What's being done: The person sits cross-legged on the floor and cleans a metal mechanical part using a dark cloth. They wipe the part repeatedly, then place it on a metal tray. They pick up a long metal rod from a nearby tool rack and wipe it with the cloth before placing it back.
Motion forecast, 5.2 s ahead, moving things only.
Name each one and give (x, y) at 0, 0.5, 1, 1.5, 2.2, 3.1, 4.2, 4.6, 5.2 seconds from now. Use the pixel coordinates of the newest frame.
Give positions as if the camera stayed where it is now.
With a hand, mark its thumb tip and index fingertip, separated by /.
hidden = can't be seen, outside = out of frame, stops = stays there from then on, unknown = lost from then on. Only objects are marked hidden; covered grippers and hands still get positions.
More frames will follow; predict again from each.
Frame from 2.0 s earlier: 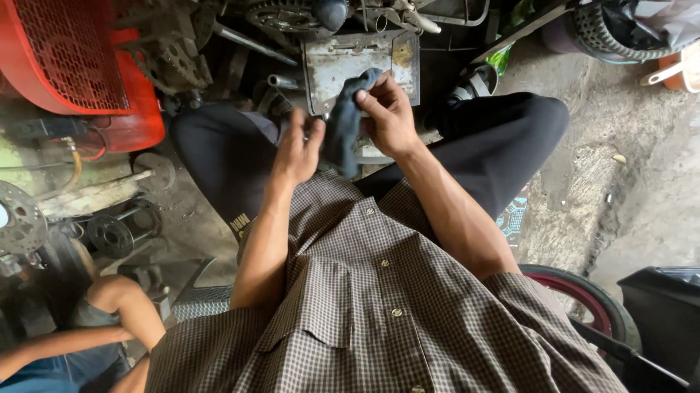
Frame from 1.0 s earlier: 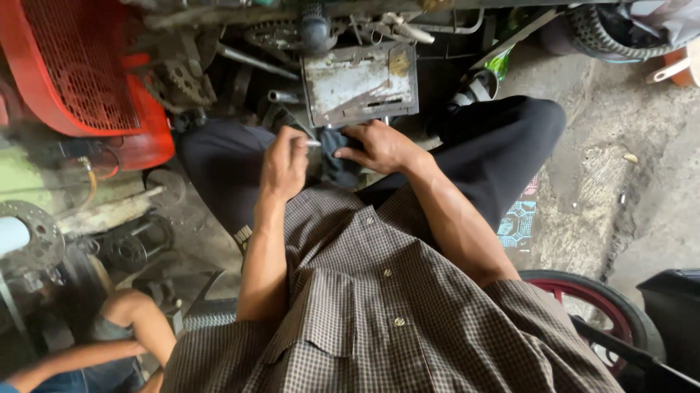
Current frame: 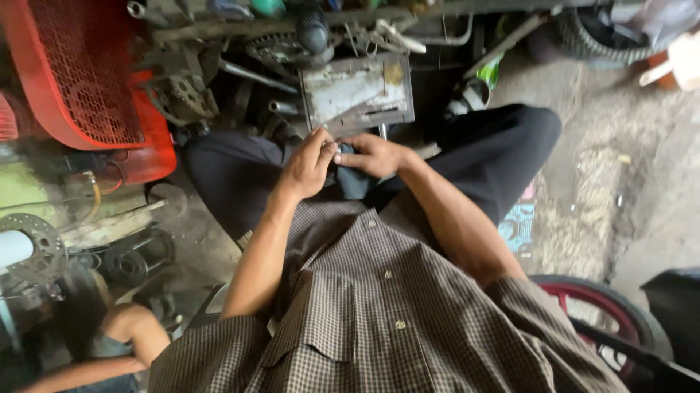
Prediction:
dark blue-grey cloth: (351, 175) (349, 159) (348, 155) (332, 167) (329, 154) (347, 135) (326, 133) (327, 150) (332, 165)
metal T-handle socket wrench: (331, 147) (315, 137) (277, 148) (313, 140) (305, 130) (285, 130) (310, 128) (321, 131) (318, 136)
left hand: (332, 139)/(327, 141) (284, 124)/(290, 135) (235, 133)/(258, 134) (295, 129)/(300, 126) (284, 127)/(277, 127) (278, 123)/(277, 126) (312, 140)/(306, 131) (318, 141)/(312, 130) (317, 145)/(315, 133)
right hand: (335, 156)/(331, 151) (338, 150)/(353, 143) (357, 134)/(350, 142) (317, 173)/(316, 155) (313, 156)/(318, 133) (333, 119)/(339, 93) (312, 159)/(332, 108) (321, 164)/(312, 131) (324, 161)/(317, 142)

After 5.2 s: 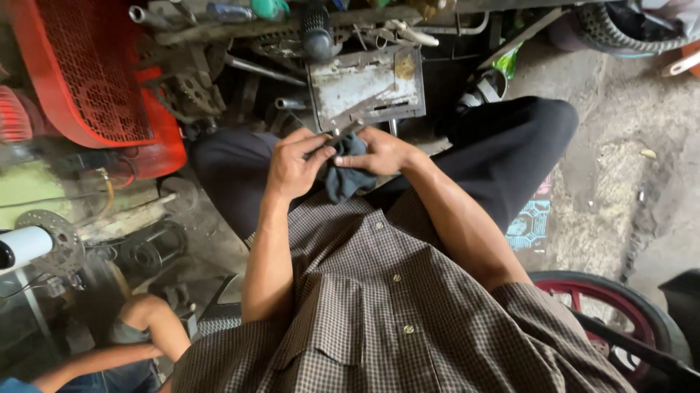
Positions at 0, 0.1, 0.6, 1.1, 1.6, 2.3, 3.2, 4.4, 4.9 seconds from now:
dark blue-grey cloth: (348, 168) (348, 159) (366, 115) (381, 104) (348, 124) (339, 135) (349, 172) (363, 124) (355, 138)
metal T-handle socket wrench: (334, 140) (328, 131) (329, 131) (296, 131) (304, 127) (304, 132) (323, 140) (306, 130) (315, 134)
left hand: (333, 149)/(330, 137) (326, 145)/(324, 135) (330, 140)/(325, 131) (277, 135)/(279, 129) (302, 136)/(300, 129) (294, 133)/(295, 128) (306, 150)/(325, 132) (311, 129)/(308, 124) (329, 135)/(326, 132)
right hand: (339, 164)/(333, 146) (340, 162)/(338, 153) (371, 102)/(369, 100) (389, 94)/(384, 71) (346, 146)/(344, 100) (345, 144)/(346, 104) (338, 166)/(332, 143) (377, 97)/(356, 106) (364, 105)/(353, 114)

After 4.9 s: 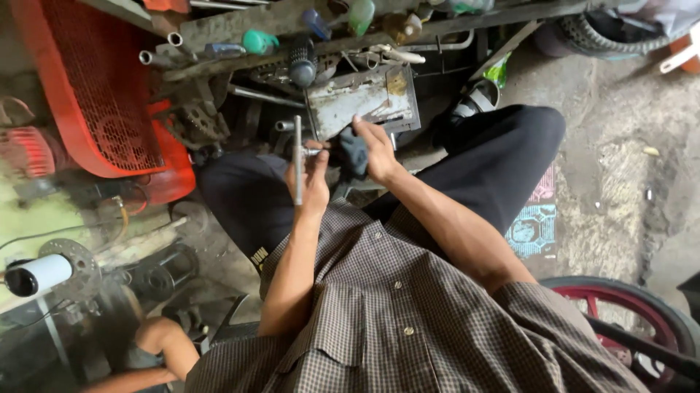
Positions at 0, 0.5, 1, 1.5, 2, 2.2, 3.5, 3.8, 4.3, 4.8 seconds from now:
dark blue-grey cloth: (350, 152) (340, 166) (350, 167) (355, 140) (351, 162) (348, 162) (355, 184) (362, 181) (368, 159) (385, 143)
metal T-handle socket wrench: (310, 152) (308, 150) (305, 148) (305, 161) (313, 172) (317, 164) (335, 161) (341, 168) (358, 189) (357, 171)
left hand: (324, 152)/(320, 148) (311, 150)/(313, 145) (298, 147)/(302, 136) (297, 150)/(311, 143) (311, 165)/(328, 170) (324, 164)/(334, 165) (346, 199)/(351, 191) (352, 197)/(352, 203) (360, 191)/(364, 187) (367, 181)/(351, 161)
right hand: (356, 120)/(347, 129) (346, 130)/(337, 140) (345, 133)/(332, 144) (358, 119)/(353, 121) (343, 149)/(340, 137) (339, 151)/(336, 139) (337, 153)/(340, 163) (351, 146)/(350, 158) (387, 112)/(372, 130) (408, 94)/(386, 112)

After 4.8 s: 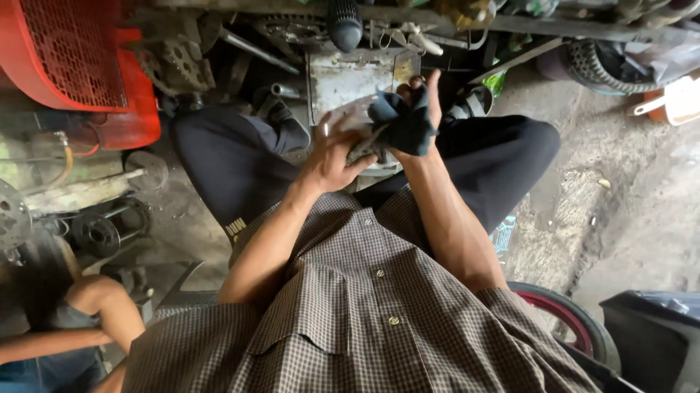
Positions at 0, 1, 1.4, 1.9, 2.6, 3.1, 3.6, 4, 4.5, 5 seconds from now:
dark blue-grey cloth: (404, 121) (379, 102) (355, 116) (324, 145) (309, 129) (379, 97) (366, 125) (314, 149) (371, 183) (344, 158)
metal T-handle socket wrench: (366, 145) (347, 105) (324, 112) (324, 127) (323, 142) (295, 115) (306, 131) (306, 163) (324, 164) (323, 143)
left hand: (375, 157)/(363, 133) (331, 105)/(331, 129) (307, 117)/(318, 134) (321, 151)/(322, 145) (307, 129)/(320, 126) (267, 121)/(285, 141) (277, 138)/(292, 152) (294, 150)/(303, 162) (297, 147)/(307, 167) (294, 135)/(307, 153)
right hand: (440, 74)/(414, 88) (425, 88)/(406, 80) (367, 81)/(371, 93) (332, 113)/(324, 110) (321, 92)/(326, 107) (413, 71)/(402, 81) (386, 92)/(381, 99) (342, 119)/(327, 115) (375, 122)/(353, 144) (334, 144)/(345, 130)

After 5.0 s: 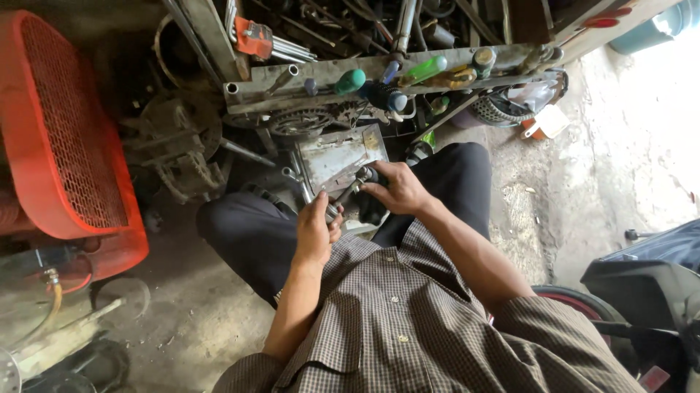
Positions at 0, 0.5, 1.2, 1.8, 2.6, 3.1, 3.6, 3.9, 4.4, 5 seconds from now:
dark blue-grey cloth: (372, 196) (413, 187) (390, 180) (392, 172) (352, 182) (366, 196) (373, 221) (367, 206) (374, 211) (383, 196)
metal T-handle socket wrench: (347, 194) (270, 172) (347, 208) (338, 194) (336, 199) (342, 208) (350, 205) (347, 205) (349, 207) (347, 196)
left hand: (321, 195)/(334, 207) (240, 183)/(270, 195) (315, 203)/(331, 218) (321, 207)/(329, 218) (339, 204)/(339, 207) (343, 217)/(333, 205) (359, 215)/(356, 204) (355, 211)/(352, 197) (353, 212)/(357, 201) (343, 202)/(337, 187)
right hand: (362, 188)/(365, 176) (425, 162)/(412, 159) (408, 148)/(394, 159) (420, 151)/(402, 145) (376, 178)/(355, 160) (374, 183)/(359, 182) (371, 231)/(363, 204) (360, 232)/(352, 193) (375, 225)/(365, 207) (407, 194)/(376, 175)

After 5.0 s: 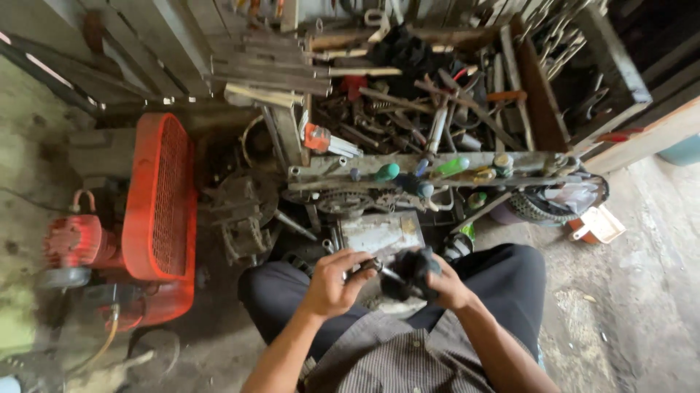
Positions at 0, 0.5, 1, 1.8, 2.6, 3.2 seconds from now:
dark blue-grey cloth: (412, 274) (434, 256) (398, 265) (389, 284) (379, 281) (368, 256)
metal T-handle socket wrench: (378, 269) (364, 256) (369, 257) (351, 275) (358, 253) (354, 159)
left hand: (374, 273)/(371, 260) (353, 258)/(351, 248) (361, 259)/(356, 246) (345, 277)/(359, 282) (353, 253)/(362, 256) (366, 261)/(370, 238)
right hand: (434, 274)/(407, 255) (439, 258)/(427, 262) (406, 257)/(389, 252) (395, 286)/(384, 270) (369, 285)/(372, 260) (380, 184)/(377, 196)

